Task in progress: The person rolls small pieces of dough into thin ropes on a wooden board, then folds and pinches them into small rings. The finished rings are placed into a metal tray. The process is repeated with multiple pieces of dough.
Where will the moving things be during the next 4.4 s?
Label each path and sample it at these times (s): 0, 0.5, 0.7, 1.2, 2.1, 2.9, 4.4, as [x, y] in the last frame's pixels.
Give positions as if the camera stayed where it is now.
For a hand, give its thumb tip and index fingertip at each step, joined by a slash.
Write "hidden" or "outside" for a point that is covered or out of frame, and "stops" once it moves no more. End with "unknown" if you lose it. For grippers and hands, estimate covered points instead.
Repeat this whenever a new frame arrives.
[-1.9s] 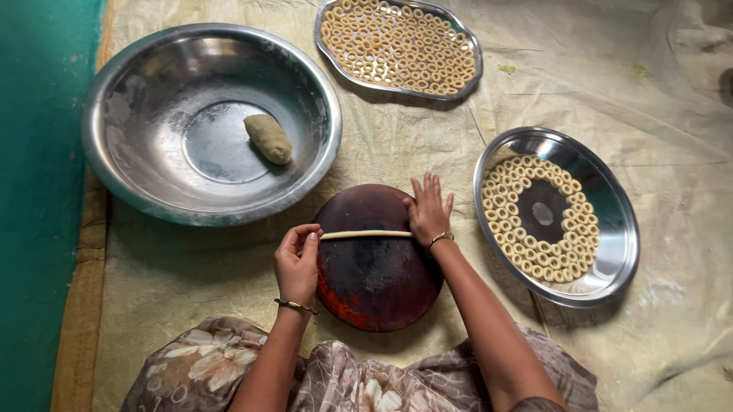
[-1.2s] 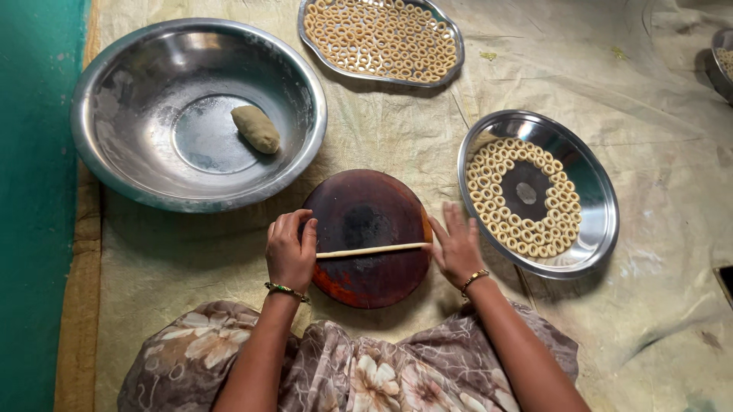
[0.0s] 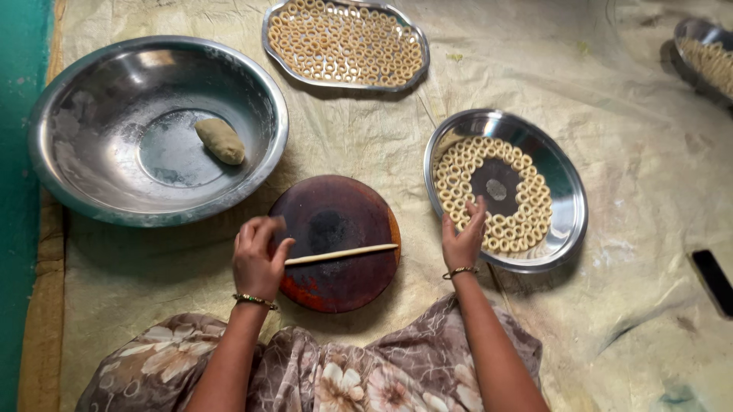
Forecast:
long thin dough rope: [339, 254] [339, 254] [339, 246] [337, 250] [328, 237] [314, 233] [314, 244]
left hand: [295, 240]/[279, 227] [290, 280]/[275, 234] [280, 273]/[274, 237] [286, 265]/[283, 252] [273, 242]/[268, 227] [282, 238]/[256, 205] [279, 237]/[272, 220]
right hand: [446, 214]/[480, 196] [401, 240]/[402, 225] [394, 250]/[393, 234] [395, 241]/[399, 237] [376, 241]/[389, 210] [353, 246]/[375, 216] [336, 286]/[352, 246]

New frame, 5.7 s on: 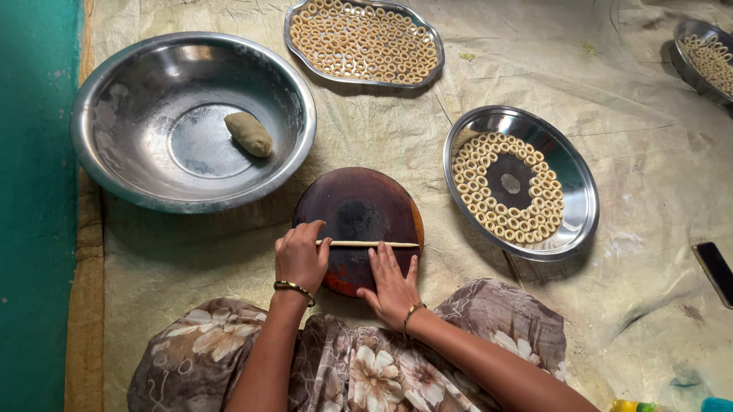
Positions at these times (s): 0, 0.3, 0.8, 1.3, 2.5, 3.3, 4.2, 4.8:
long thin dough rope: [361, 244] [351, 221] [348, 223] [356, 236] [357, 237] [345, 225] [346, 210] [349, 239]
right hand: [359, 290]/[372, 249] [353, 239]/[367, 205] [354, 260]/[365, 221] [345, 285]/[358, 243] [356, 279]/[376, 240] [353, 263]/[368, 226] [375, 229]/[392, 198] [378, 287]/[387, 246]

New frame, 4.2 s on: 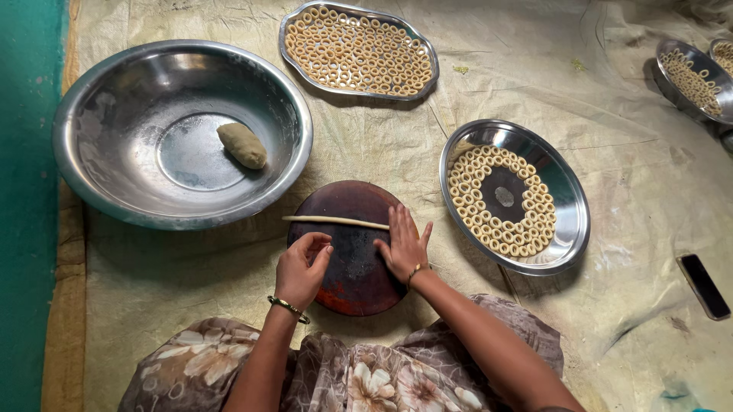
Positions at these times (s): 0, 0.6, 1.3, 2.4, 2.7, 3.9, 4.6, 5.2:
long thin dough rope: [346, 221] [351, 252] [349, 233] [355, 239] [357, 253] [353, 241] [351, 254] [349, 228]
left hand: [329, 247]/[329, 240] [327, 249]/[325, 243] [327, 247]/[326, 241] [311, 240]/[311, 234] [313, 240]/[311, 235] [309, 239]/[309, 235] [239, 234]/[229, 222] [244, 232]/[237, 223]
right hand: [376, 241]/[392, 209] [380, 301]/[389, 258] [369, 269]/[379, 231] [352, 278]/[363, 237] [352, 309]/[360, 265] [324, 276]/[342, 234] [329, 315]/[340, 267] [313, 242]/[332, 206]

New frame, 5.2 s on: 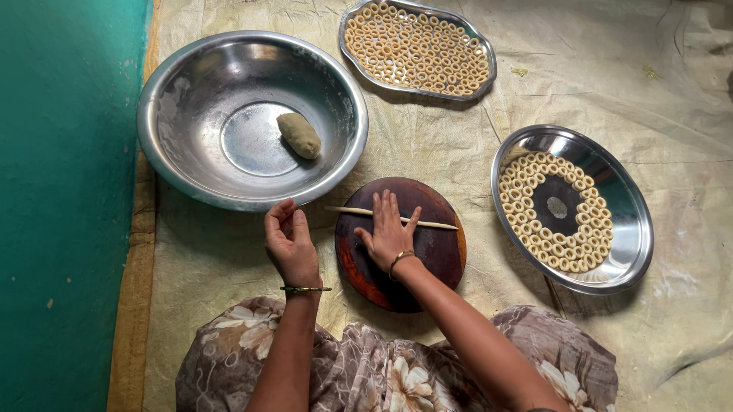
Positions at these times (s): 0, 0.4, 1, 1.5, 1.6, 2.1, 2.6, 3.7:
long thin dough rope: [392, 217] [400, 253] [389, 249] [393, 250] [393, 251] [420, 256] [415, 255] [416, 265]
short dough strip: hidden hidden hidden hidden hidden [375, 240] [381, 218] [397, 207]
left hand: [297, 210]/[292, 200] [367, 247]/[363, 233] [372, 244]/[371, 244] [390, 251]/[384, 251] [389, 253]/[382, 252] [372, 216]/[377, 219] [352, 207]/[350, 201] [354, 210]/[352, 204]
right hand: [357, 228]/[378, 194] [384, 307]/[392, 266] [396, 260]/[395, 245] [393, 255]/[391, 246] [393, 255]/[391, 246] [389, 256]/[394, 233] [400, 214]/[398, 206] [367, 322]/[376, 274]

